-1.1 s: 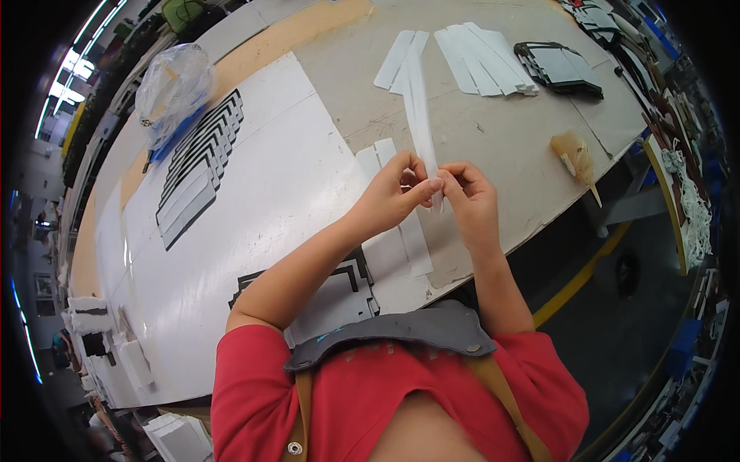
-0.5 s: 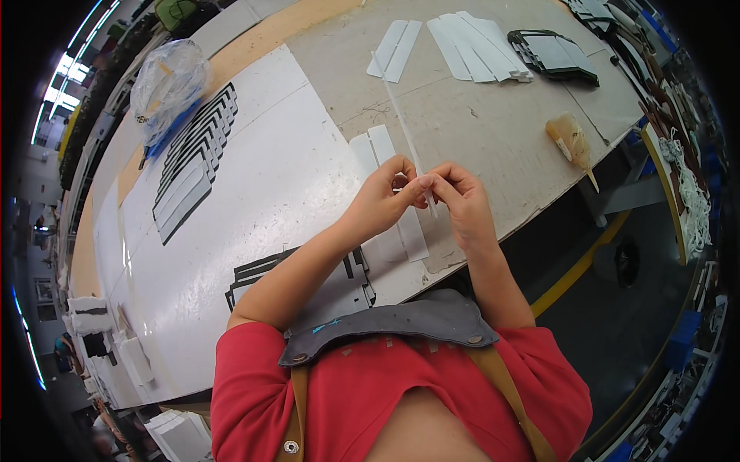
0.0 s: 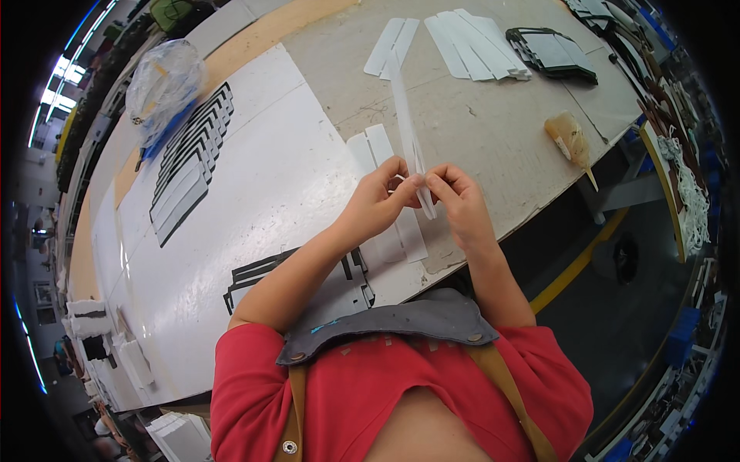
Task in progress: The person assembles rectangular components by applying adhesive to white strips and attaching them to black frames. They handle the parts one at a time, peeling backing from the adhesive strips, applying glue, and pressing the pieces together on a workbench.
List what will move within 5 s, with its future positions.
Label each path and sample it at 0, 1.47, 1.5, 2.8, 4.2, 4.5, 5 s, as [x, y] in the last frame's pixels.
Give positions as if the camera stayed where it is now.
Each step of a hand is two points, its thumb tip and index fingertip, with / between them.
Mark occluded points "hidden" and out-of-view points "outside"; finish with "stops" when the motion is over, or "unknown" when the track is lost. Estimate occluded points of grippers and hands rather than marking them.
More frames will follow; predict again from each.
white slotted strip: [408, 133] [608, 95] [611, 94] [491, 141] stops
white slotted strip: [406, 133] [266, 109] [274, 114] [416, 168] [460, 128] [427, 142] [429, 170]
white slotted strip: hidden hidden hidden hidden [353, 35] [357, 70] [344, 82]
left hand: [418, 178]/[412, 183] [266, 150]/[276, 147] [270, 151]/[280, 151] [423, 196]/[422, 197] [330, 54]/[326, 41] [336, 77]/[332, 65] [357, 204]/[359, 187]
right hand: [429, 177]/[424, 183] [610, 133]/[611, 132] [609, 131]/[614, 128] [419, 207]/[429, 184] [458, 176]/[453, 166] [438, 196]/[438, 193] [535, 122]/[547, 111]

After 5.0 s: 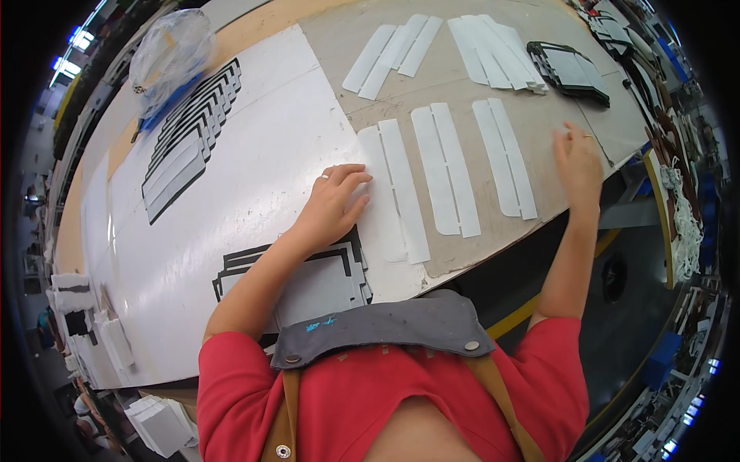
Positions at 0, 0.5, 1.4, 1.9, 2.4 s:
amber glue squeeze bottle: [577, 157] [571, 154] [415, 80] [419, 105] [441, 182]
right hand: [552, 140]/[564, 131] [563, 143]/[577, 141] [427, 73]/[431, 74] [432, 98]/[437, 96] [453, 184]/[453, 164]

